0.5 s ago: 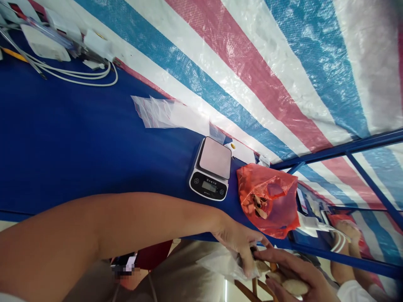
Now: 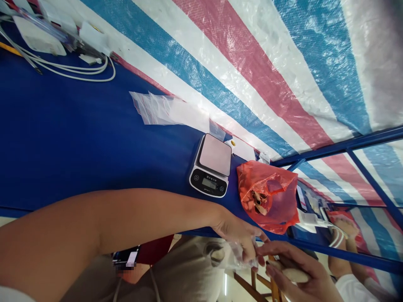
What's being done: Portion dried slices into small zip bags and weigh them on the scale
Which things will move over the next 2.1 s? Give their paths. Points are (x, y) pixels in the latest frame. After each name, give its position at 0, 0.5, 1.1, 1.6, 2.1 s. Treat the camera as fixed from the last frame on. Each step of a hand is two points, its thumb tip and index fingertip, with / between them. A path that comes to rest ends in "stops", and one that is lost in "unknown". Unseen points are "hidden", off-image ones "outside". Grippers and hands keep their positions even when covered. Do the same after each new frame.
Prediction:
handful of dried slices: hidden (263, 240) (268, 235) (257, 243) (226, 249)
left hand: (249, 270)/(268, 253) (252, 262)/(264, 249) (252, 260)/(264, 246) (250, 260)/(265, 249) (250, 253)/(261, 246)

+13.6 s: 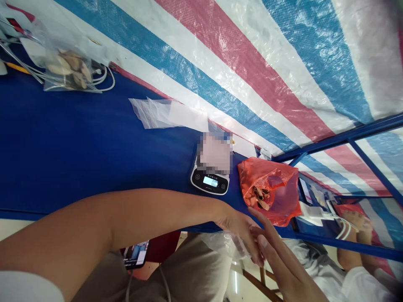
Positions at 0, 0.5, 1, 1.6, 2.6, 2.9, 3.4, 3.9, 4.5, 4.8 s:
clear zip bag: (228, 243) (226, 245) (228, 252) (225, 249) (228, 244) (229, 244) (228, 241) (234, 239) stops
handful of dried slices: hidden hidden hidden (260, 185) (273, 229) (262, 234) (262, 232) (288, 212) (262, 225) (257, 226)
right hand: (257, 249)/(252, 216) (251, 238)/(243, 215) (281, 205)/(273, 205) (257, 185)/(259, 180) (276, 233)/(278, 240) (263, 240)/(261, 249) (263, 227)/(257, 226) (281, 199)/(283, 209) (261, 231)/(254, 219) (257, 232)/(251, 226)

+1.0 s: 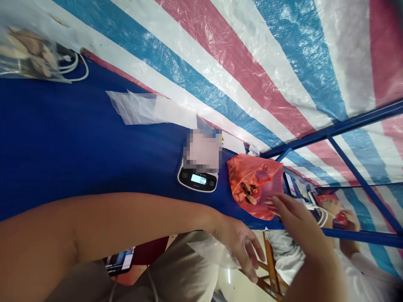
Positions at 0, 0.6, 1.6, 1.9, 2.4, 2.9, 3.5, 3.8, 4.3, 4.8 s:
clear zip bag: (215, 250) (213, 247) (216, 241) (217, 242) (216, 239) (222, 236) (221, 238) (220, 238) (223, 236) (251, 225)
handful of dried slices: hidden (248, 181) (259, 224) (249, 229) (248, 228) (273, 206) (249, 220) (244, 222) (223, 234) (241, 229)
left hand: (240, 291)/(262, 265) (238, 278)/(258, 259) (249, 264)/(257, 238) (244, 267)/(256, 242) (242, 264)/(254, 241) (244, 258)/(258, 232) (243, 257)/(256, 234) (242, 253)/(254, 236) (241, 235)/(254, 225) (257, 224)/(254, 225)
right hand: (266, 200)/(260, 199) (245, 181)/(247, 177) (262, 227)/(264, 233) (249, 235)/(248, 243) (249, 222)/(244, 222) (266, 194)/(268, 203) (247, 227)/(241, 215) (244, 227)/(238, 222) (243, 231)/(238, 233) (275, 227)/(267, 225)

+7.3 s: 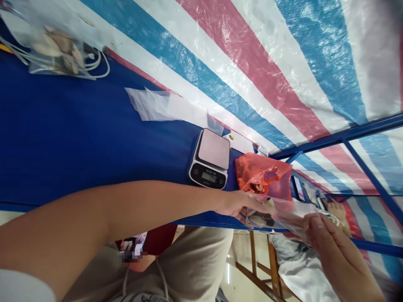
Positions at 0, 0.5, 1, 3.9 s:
clear zip bag: (277, 216) (273, 216) (276, 217) (214, 150)
handful of dried slices: (261, 215) (258, 213) (259, 215) (213, 149)
left hand: (274, 214)/(271, 214) (271, 220)/(269, 213) (272, 223)/(266, 213) (263, 219)/(260, 222)

